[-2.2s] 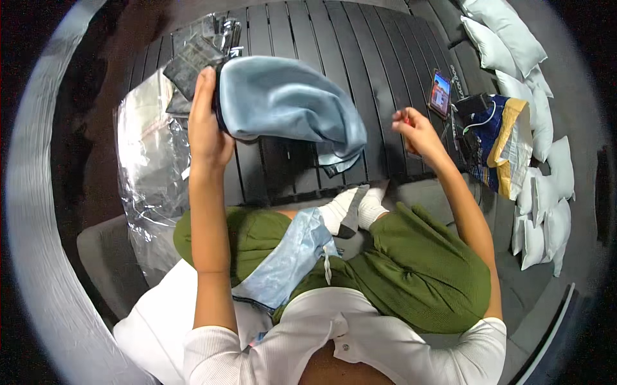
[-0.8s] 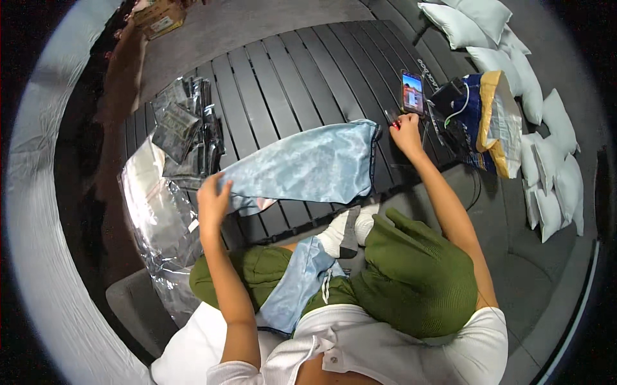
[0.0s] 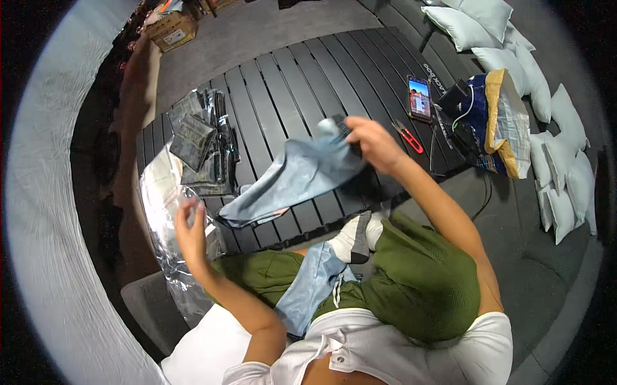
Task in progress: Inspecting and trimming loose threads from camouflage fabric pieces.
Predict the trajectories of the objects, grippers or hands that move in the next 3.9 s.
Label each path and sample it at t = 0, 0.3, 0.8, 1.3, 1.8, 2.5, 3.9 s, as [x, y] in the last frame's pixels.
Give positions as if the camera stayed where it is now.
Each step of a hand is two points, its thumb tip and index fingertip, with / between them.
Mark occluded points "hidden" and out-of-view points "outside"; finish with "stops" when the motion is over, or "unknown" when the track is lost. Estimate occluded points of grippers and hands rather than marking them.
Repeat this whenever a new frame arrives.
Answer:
camouflage fabric piece with light blue inside: [301, 175] [307, 228] [314, 217] [316, 222] [317, 212] [312, 208] [313, 216]
red thread snips: [409, 138] [409, 138] [409, 138] [409, 138] [409, 138] [404, 138] [388, 162]
left hand: [202, 207]/[195, 202] [302, 202]/[315, 182] [321, 178]/[331, 200] [321, 186]/[333, 197] [314, 177]/[321, 181] [314, 169]/[323, 177] [332, 186]/[342, 178]
right hand: [347, 137]/[344, 133] [323, 220]/[327, 221] [332, 167]/[334, 179] [325, 181]/[329, 190] [366, 148]/[370, 141] [408, 151]/[406, 132] [382, 156]/[382, 154]

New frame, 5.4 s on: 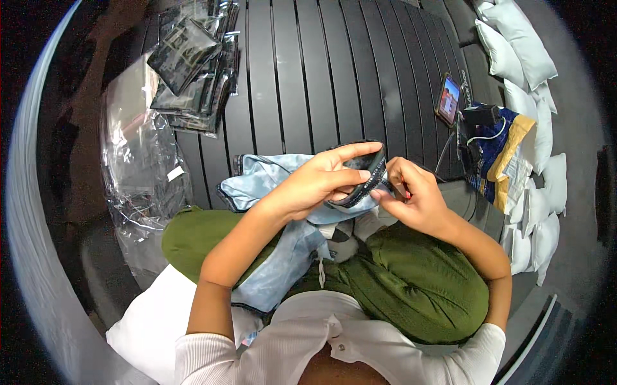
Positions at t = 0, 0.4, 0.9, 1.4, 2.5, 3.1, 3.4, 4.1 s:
camouflage fabric piece with light blue inside: [323, 208] [325, 208] [373, 178] [358, 174] [345, 183] [335, 187] [333, 182] [342, 166]
red thread snips: [397, 185] [405, 185] [466, 153] hidden [423, 179] [419, 149] [430, 143] [430, 143]
left hand: [368, 176]/[376, 151] [371, 179]/[379, 145] [358, 201]/[367, 169] [304, 234]/[300, 202] [328, 169]/[323, 184] [334, 167]/[320, 178] [328, 160]/[313, 171] [356, 198]/[335, 195]
right hand: [378, 194]/[402, 187] [386, 186]/[407, 185] [430, 151]/[453, 158] [464, 128]/[486, 130] [404, 154]/[420, 148] [411, 145]/[420, 137] [426, 116]/[436, 112] [378, 146]/[365, 142]

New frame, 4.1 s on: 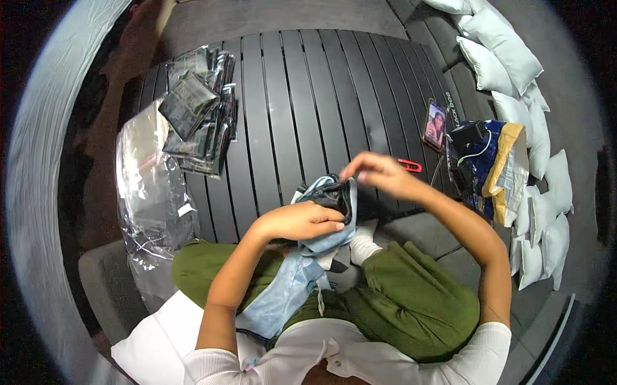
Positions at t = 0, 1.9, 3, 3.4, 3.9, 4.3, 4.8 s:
camouflage fabric piece with light blue inside: [328, 200] [382, 154] [349, 188] [340, 186] [297, 196] [301, 202] [278, 157]
left hand: [341, 228]/[324, 227] [353, 277]/[338, 261] [344, 251]/[332, 234] [337, 246]/[318, 233] [284, 166]/[272, 164] [250, 154]/[225, 134] [225, 140]/[187, 117]
right hand: [362, 179]/[350, 177] [392, 141]/[365, 125] [323, 220]/[305, 170] [331, 203]/[317, 178] [328, 232]/[312, 209] [358, 258]/[337, 214] [387, 176]/[385, 161]

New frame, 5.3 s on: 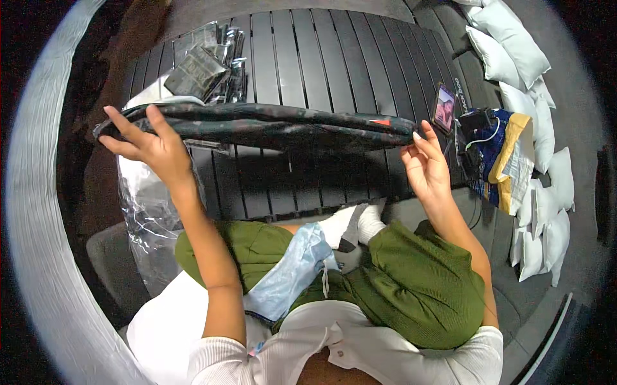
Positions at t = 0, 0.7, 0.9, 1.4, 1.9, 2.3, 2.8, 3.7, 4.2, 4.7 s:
camouflage fabric piece with light blue inside: [270, 126] [258, 149] [245, 168] [242, 144] [295, 169] [303, 143] [305, 143] [363, 189] [349, 277] [315, 277]
left hand: [158, 104]/[108, 109] [124, 159]/[81, 181] [140, 167]/[82, 217] [105, 157]/[62, 211] [175, 135]/[174, 121] [212, 117]/[210, 101] [212, 124]/[217, 101] [273, 163]/[282, 116] [334, 276]/[337, 263] [196, 321]/[201, 295]
right hand: [417, 137]/[422, 121] [419, 141]/[421, 136] [398, 155]/[398, 154] [425, 146]/[425, 152] [437, 139]/[434, 132] [408, 144]/[408, 141] [382, 142]/[392, 141] [419, 250]/[425, 226] [410, 295]/[403, 294] [425, 269]/[425, 269]

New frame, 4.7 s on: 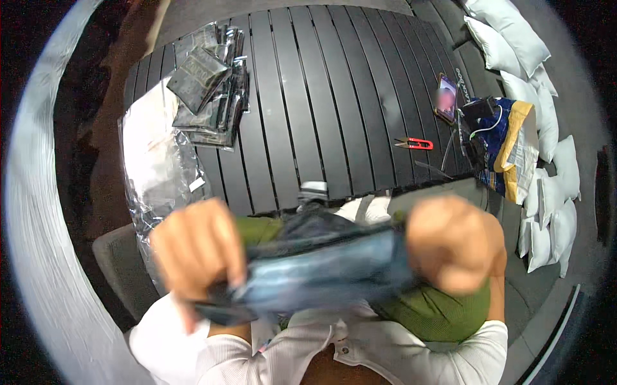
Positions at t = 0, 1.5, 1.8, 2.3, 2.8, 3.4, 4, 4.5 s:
camouflage fabric piece with light blue inside: [318, 265] [231, 242] [239, 189] [311, 168] [328, 163] [325, 166] [332, 175] [317, 200]
left hand: [201, 313]/[206, 288] [139, 194]/[108, 185] [103, 196]/[93, 179] [344, 196]/[328, 170] [309, 154]/[302, 151] [280, 128]/[285, 122] [301, 155]/[317, 139] [358, 179]/[359, 167]
right hand: [430, 253]/[429, 254] [335, 194]/[325, 198] [394, 140]/[385, 131] [373, 175]/[371, 154] [413, 116]/[400, 110] [407, 134]/[407, 125] [406, 149]/[385, 145] [391, 164]/[377, 172]

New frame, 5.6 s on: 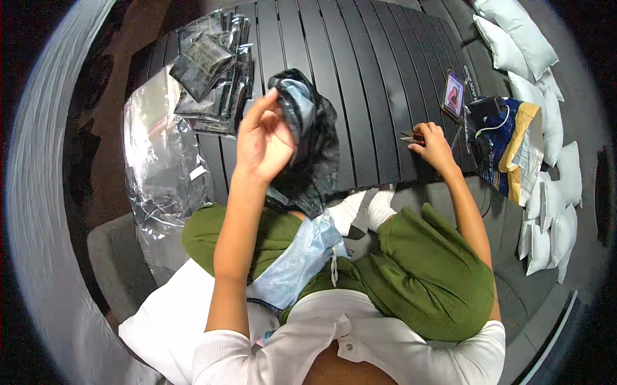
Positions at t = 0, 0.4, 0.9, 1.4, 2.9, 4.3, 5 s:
camouflage fabric piece with light blue inside: [308, 144] [323, 162] [330, 167] [332, 172] [341, 172] [347, 173] [352, 173]
red thread snips: [415, 139] [415, 136] [410, 119] [397, 136] [386, 155] [383, 150] [382, 147]
left hand: [270, 92]/[284, 89] [312, 112]/[318, 106] [331, 121]/[336, 112] [341, 127]/[344, 118] [354, 139]/[355, 122] [359, 144]/[360, 126] [364, 148]/[363, 131]
right hand: [412, 147]/[418, 131] [411, 139]/[420, 134] [399, 123]/[402, 111] [389, 141]/[388, 128] [376, 164]/[381, 144] [376, 166]/[388, 155] [377, 161]/[390, 153]

